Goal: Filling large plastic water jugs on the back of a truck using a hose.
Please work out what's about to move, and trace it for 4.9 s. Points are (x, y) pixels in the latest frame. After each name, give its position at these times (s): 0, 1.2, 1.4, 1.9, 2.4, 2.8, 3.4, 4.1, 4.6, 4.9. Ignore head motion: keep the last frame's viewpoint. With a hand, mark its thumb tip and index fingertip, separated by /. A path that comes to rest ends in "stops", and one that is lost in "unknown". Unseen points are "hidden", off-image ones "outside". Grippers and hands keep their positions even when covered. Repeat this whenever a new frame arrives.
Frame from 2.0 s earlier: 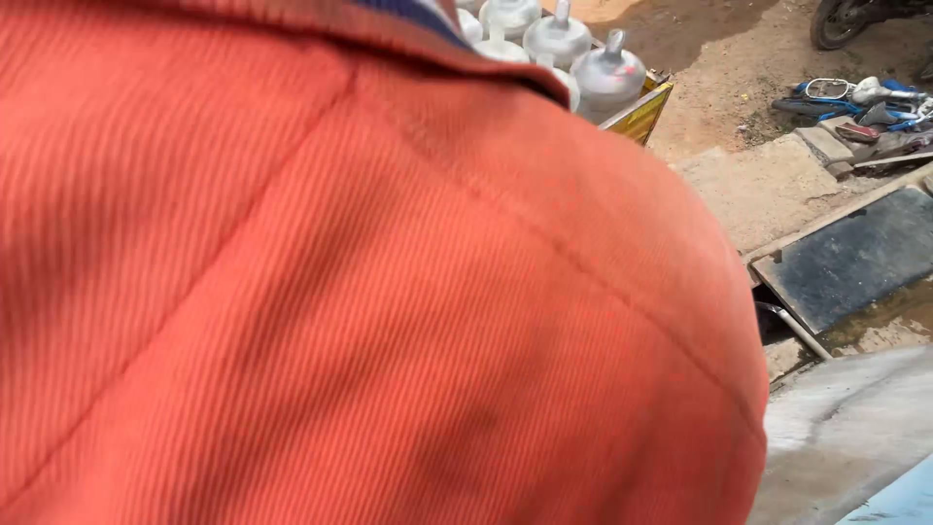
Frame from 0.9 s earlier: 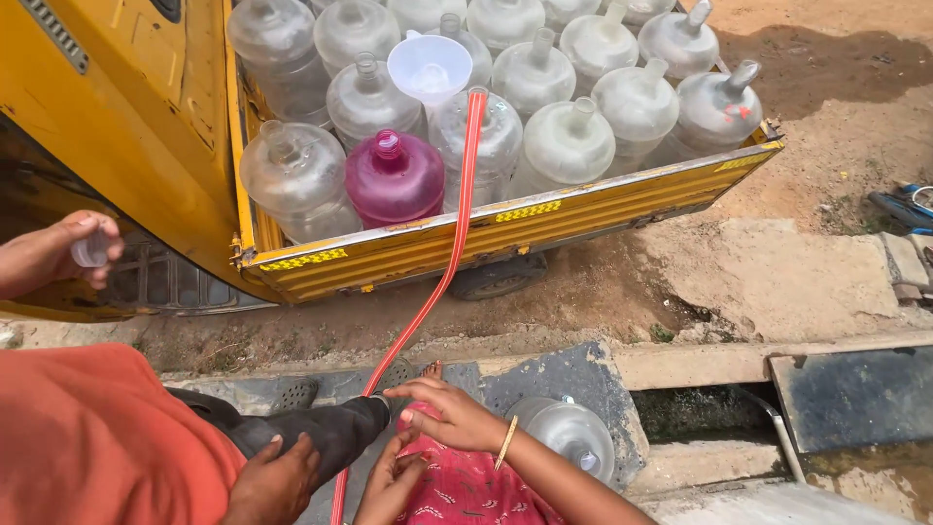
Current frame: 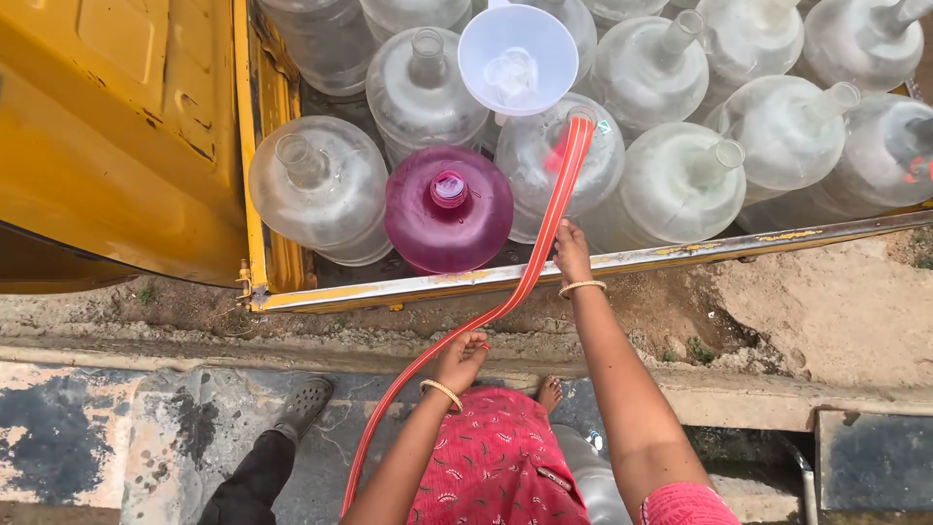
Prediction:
orange striped hose: (525, 284) (486, 290) (489, 287) (510, 288) (501, 279) (485, 282) (467, 253) (486, 254) (483, 263) (491, 263)
left hand: (485, 348)/(485, 337) (501, 324)/(488, 366) (500, 327)/(487, 367) (502, 330)/(486, 371) (491, 313)/(471, 358) (489, 311)/(471, 352) (496, 299)/(471, 335) (513, 302)/(493, 331) (505, 308)/(480, 341) (507, 313)/(479, 346)
right hand: (564, 219)/(558, 223) (534, 250)/(487, 255) (526, 283)/(479, 297) (535, 279)/(493, 299) (520, 262)/(483, 273) (509, 254)/(496, 255) (525, 242)/(502, 250) (550, 252)/(523, 257) (547, 256)/(519, 265) (562, 258)/(519, 269)

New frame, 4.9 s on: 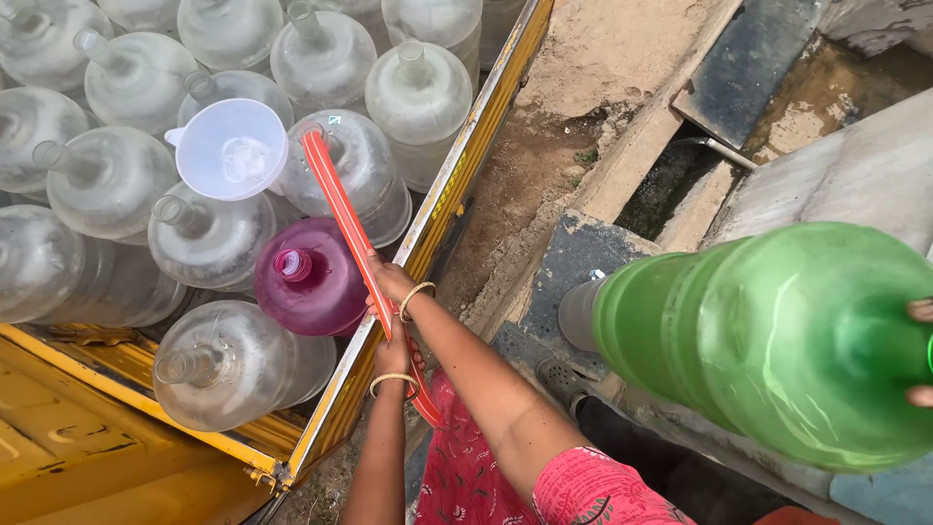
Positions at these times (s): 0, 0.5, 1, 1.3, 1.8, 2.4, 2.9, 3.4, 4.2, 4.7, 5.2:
orange striped hose: (379, 296) (396, 304) (391, 295) (399, 303) (407, 303) (398, 285) (382, 280) (385, 272) (376, 275) (376, 276) (371, 284)
left hand: (396, 312)/(414, 346) (409, 310)/(426, 350) (406, 321)/(428, 358) (410, 324)/(429, 359) (419, 320)/(433, 353) (409, 302)/(424, 334) (398, 298)/(424, 326) (379, 293)/(415, 297) (371, 303)/(409, 329) (372, 306)/(409, 332) (365, 303)/(403, 329)
right hand: (370, 248)/(369, 284) (367, 248)/(369, 268) (371, 248)/(378, 261) (383, 251)/(384, 265) (384, 253)/(387, 266) (378, 245)/(382, 256) (344, 211)/(345, 235) (351, 208)/(350, 235) (350, 223)/(351, 248) (348, 224)/(351, 251) (338, 221)/(343, 250)

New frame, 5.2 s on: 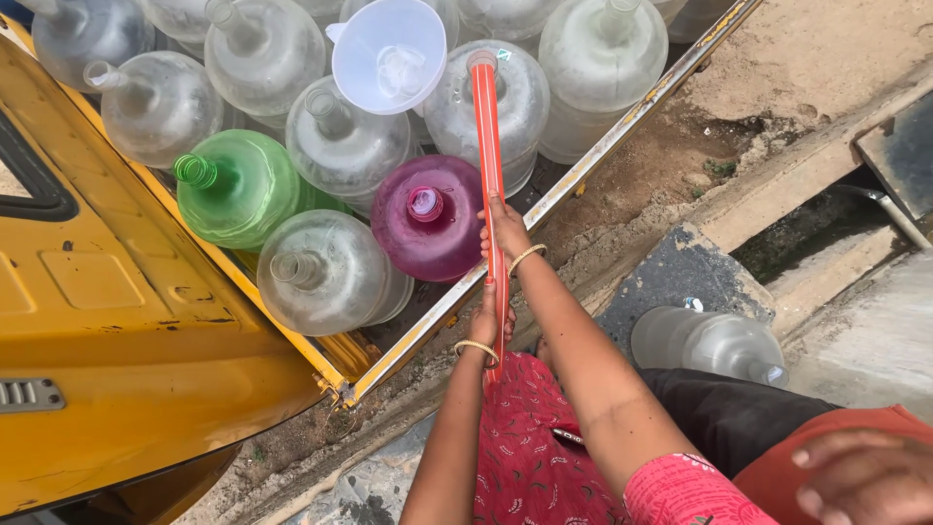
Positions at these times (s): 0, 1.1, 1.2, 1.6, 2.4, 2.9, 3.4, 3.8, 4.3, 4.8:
orange striped hose: (497, 262) (506, 262) (499, 253) (486, 204) (497, 157) (463, 191) stops
left hand: (485, 279)/(509, 318) (500, 290)/(480, 257) (477, 270)/(463, 231) (468, 238)/(467, 201) (460, 226)/(466, 194) (447, 148)/(472, 151) (476, 149)/(484, 148) (479, 151)/(484, 149) (487, 158)/(488, 158) (478, 153)/(481, 152)
right hand: (493, 188)/(481, 216) (493, 199)/(488, 228) (488, 202)/(485, 231) (478, 191)/(477, 217) (488, 150)/(486, 180) (456, 198)/(460, 231) (449, 238)/(472, 244) (448, 217)/(477, 212) (456, 206)/(469, 210) (456, 208)/(472, 207)

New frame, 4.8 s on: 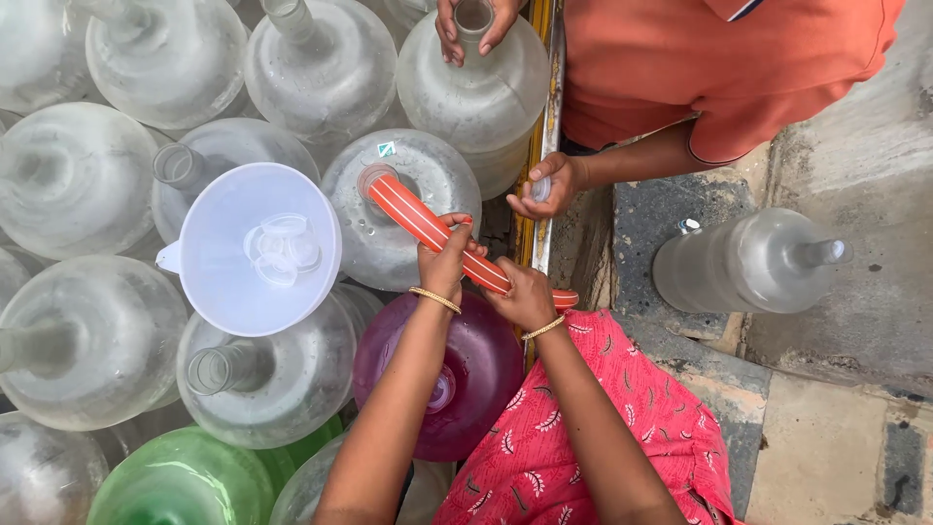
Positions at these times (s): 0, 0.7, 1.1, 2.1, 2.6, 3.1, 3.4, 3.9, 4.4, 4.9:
orange striped hose: (477, 268) (482, 277) (482, 278) (510, 257) (436, 346) (414, 352) (422, 357) (433, 369) (438, 370) (442, 364)
left hand: (469, 222)/(467, 218) (470, 222)/(468, 222) (468, 220)/(465, 221) (460, 211)/(472, 207) (359, 231)/(350, 212) (395, 261)/(354, 214) (408, 272)/(363, 223) (416, 269)/(365, 224) (414, 262)/(369, 218) (418, 261)/(368, 218)
right hand: (483, 287)/(497, 273) (483, 293)/(500, 285) (484, 297)/(500, 287) (559, 304)/(576, 295) (464, 381)/(465, 415) (421, 359)/(394, 355) (428, 363)/(402, 359) (436, 356)/(412, 355) (435, 353)/(413, 351) (440, 347)/(419, 345)

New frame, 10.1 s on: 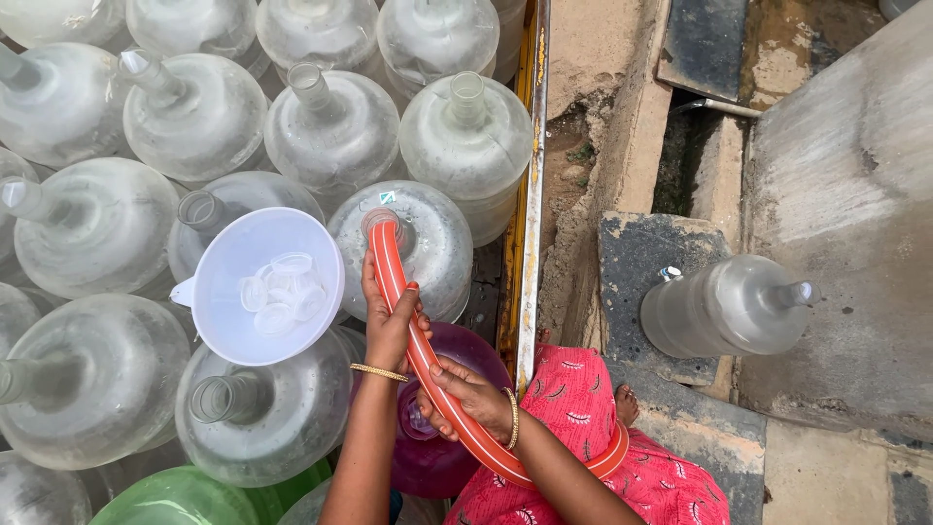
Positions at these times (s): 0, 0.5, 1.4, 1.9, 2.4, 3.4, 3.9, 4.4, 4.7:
orange striped hose: (427, 367) (426, 365) (405, 374) (406, 372) (406, 371) (412, 372) stops
right hand: (437, 365)/(415, 364) (436, 367)/(416, 367) (410, 366)/(390, 370) (410, 369)/(392, 373) (412, 369)/(390, 368) (418, 368)/(397, 369) (417, 370)/(399, 374) stops

